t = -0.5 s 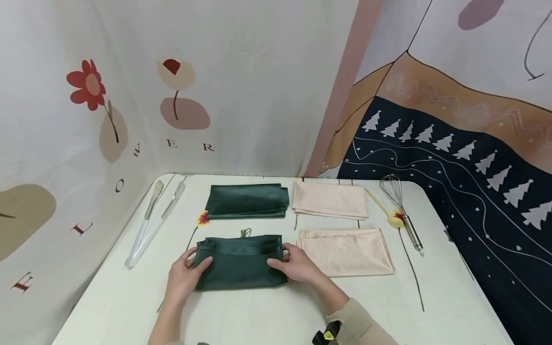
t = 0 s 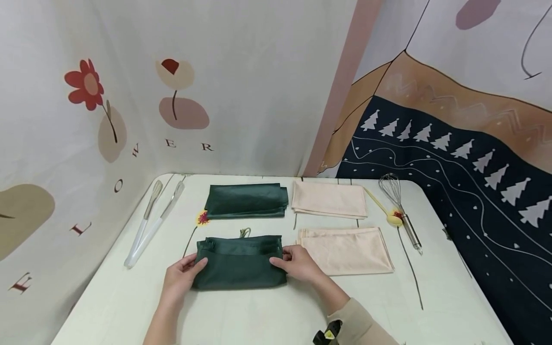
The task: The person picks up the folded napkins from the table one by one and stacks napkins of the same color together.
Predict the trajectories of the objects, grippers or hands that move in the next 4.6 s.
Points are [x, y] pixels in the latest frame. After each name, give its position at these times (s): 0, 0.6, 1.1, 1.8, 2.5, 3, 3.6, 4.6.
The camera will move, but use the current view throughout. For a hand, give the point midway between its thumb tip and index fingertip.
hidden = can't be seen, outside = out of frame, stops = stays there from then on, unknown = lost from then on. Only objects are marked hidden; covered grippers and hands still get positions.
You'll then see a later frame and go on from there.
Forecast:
folded dark green napkin: [240, 263] [239, 261] [242, 247] [249, 226] [248, 213] [249, 202] stops
left hand: [194, 258] [192, 262] [192, 249] [202, 226] [203, 211] [205, 201] [206, 196] [202, 201]
right hand: [270, 263] [264, 258] [270, 249] [277, 227] [277, 217] [274, 205] [272, 197] [277, 198]

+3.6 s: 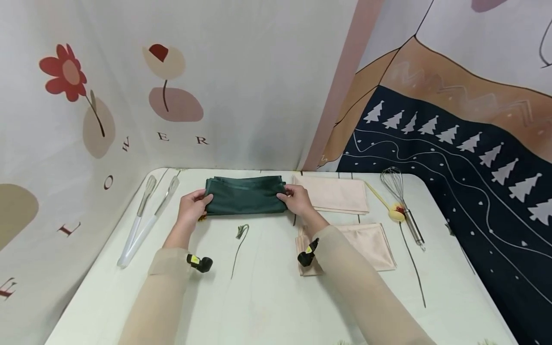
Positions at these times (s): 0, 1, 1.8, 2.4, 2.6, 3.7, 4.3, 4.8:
left hand: [201, 192] [197, 197] [205, 197] [236, 211] [244, 216] [264, 231] [279, 234] [285, 239]
right hand: [271, 193] [276, 194] [296, 198] [308, 206] [310, 209] [332, 223] [352, 226] [374, 228]

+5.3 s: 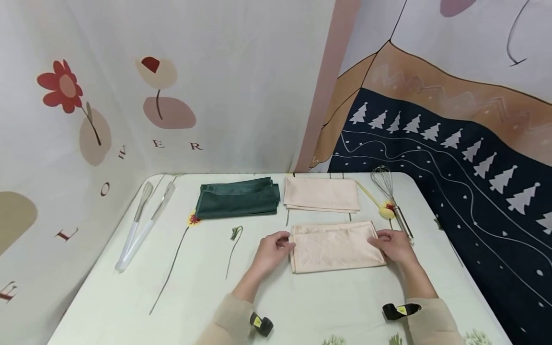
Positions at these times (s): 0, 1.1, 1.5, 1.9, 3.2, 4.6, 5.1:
left hand: [286, 240] [292, 243] [298, 248] [300, 243] [292, 244] [287, 252] [285, 241]
right hand: [366, 238] [358, 239] [358, 240] [358, 242] [355, 243] [361, 258] [359, 249]

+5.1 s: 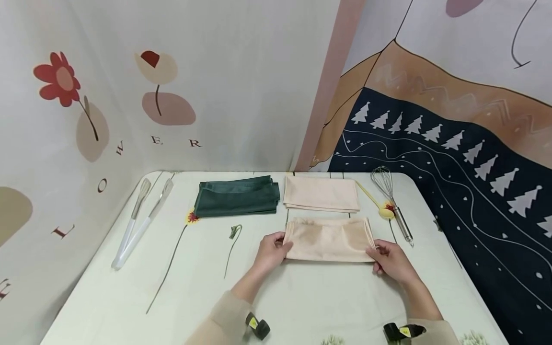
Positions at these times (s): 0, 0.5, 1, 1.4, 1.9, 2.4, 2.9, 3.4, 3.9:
folded pale pink napkin: [329, 240] [327, 227] [325, 213] [323, 203] [321, 197] [323, 191] stops
left hand: [285, 241] [282, 227] [281, 213] [279, 202] [280, 195] [284, 186] [285, 185] [283, 183] [280, 182]
right hand: [359, 249] [356, 236] [354, 223] [350, 212] [348, 203] [349, 194] [349, 192] [350, 194] [356, 191]

